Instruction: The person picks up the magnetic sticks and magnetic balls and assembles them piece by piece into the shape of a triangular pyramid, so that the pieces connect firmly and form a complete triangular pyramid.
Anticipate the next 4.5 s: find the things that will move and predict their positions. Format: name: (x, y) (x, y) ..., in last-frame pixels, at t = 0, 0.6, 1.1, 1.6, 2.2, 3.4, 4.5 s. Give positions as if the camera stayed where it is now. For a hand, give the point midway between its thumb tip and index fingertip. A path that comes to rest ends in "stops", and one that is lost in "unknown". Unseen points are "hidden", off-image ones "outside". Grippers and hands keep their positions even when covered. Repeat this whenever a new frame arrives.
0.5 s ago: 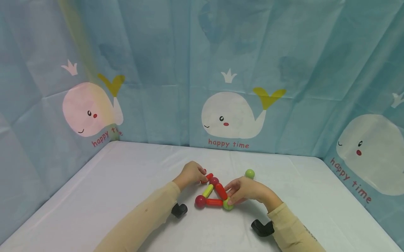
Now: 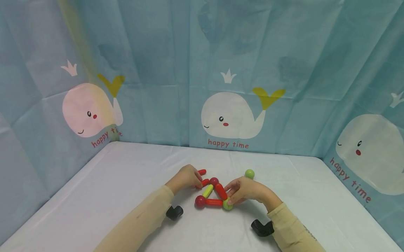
red magnetic stick: (203, 183) (198, 185) (203, 183) (205, 185) (208, 188) (208, 190) (211, 195)
left hand: (198, 186) (191, 190) (197, 188) (200, 191) (204, 192) (204, 194) (196, 187)

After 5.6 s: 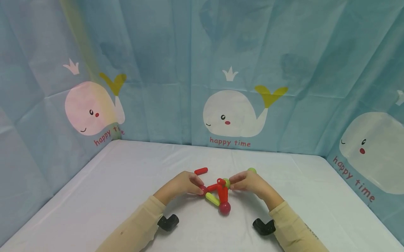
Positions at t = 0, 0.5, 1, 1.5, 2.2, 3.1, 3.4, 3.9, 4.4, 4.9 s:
red magnetic stick: (224, 195) (225, 193) (226, 190) (225, 190) stops
red magnetic stick: (201, 171) (201, 171) (201, 171) (201, 171) (201, 171) (196, 181) (196, 181) (195, 179) (202, 175) (208, 178)
left hand: (200, 192) (200, 194) (201, 194) (194, 174) (195, 171) (189, 183) (191, 184) (190, 183) (198, 177) (204, 180)

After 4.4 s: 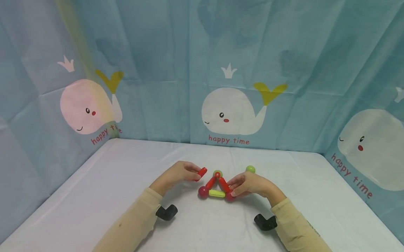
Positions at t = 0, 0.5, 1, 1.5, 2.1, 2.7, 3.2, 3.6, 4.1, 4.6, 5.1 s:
red magnetic stick: (201, 174) (207, 176) (211, 180) stops
left hand: (197, 176) (203, 178) (206, 181) (207, 184) (208, 184) (208, 185) (212, 178) (211, 179) (212, 179) (212, 179) (205, 182)

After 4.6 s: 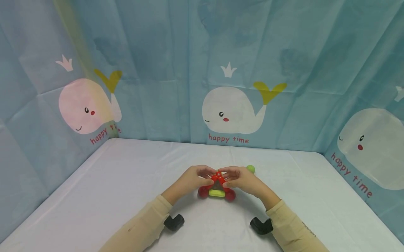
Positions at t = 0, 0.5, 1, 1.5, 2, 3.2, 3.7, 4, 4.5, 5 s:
green magnetic ball: (251, 169) (251, 169) (251, 169) (251, 169) (251, 169) (251, 169) (251, 169) (249, 171) (238, 170) (228, 167)
left hand: (211, 179) (205, 181) (199, 190) (198, 186) stops
right hand: (217, 179) (220, 180) (225, 190) (225, 187) (224, 187) (249, 164) (248, 168) (247, 170) (235, 169) (225, 165)

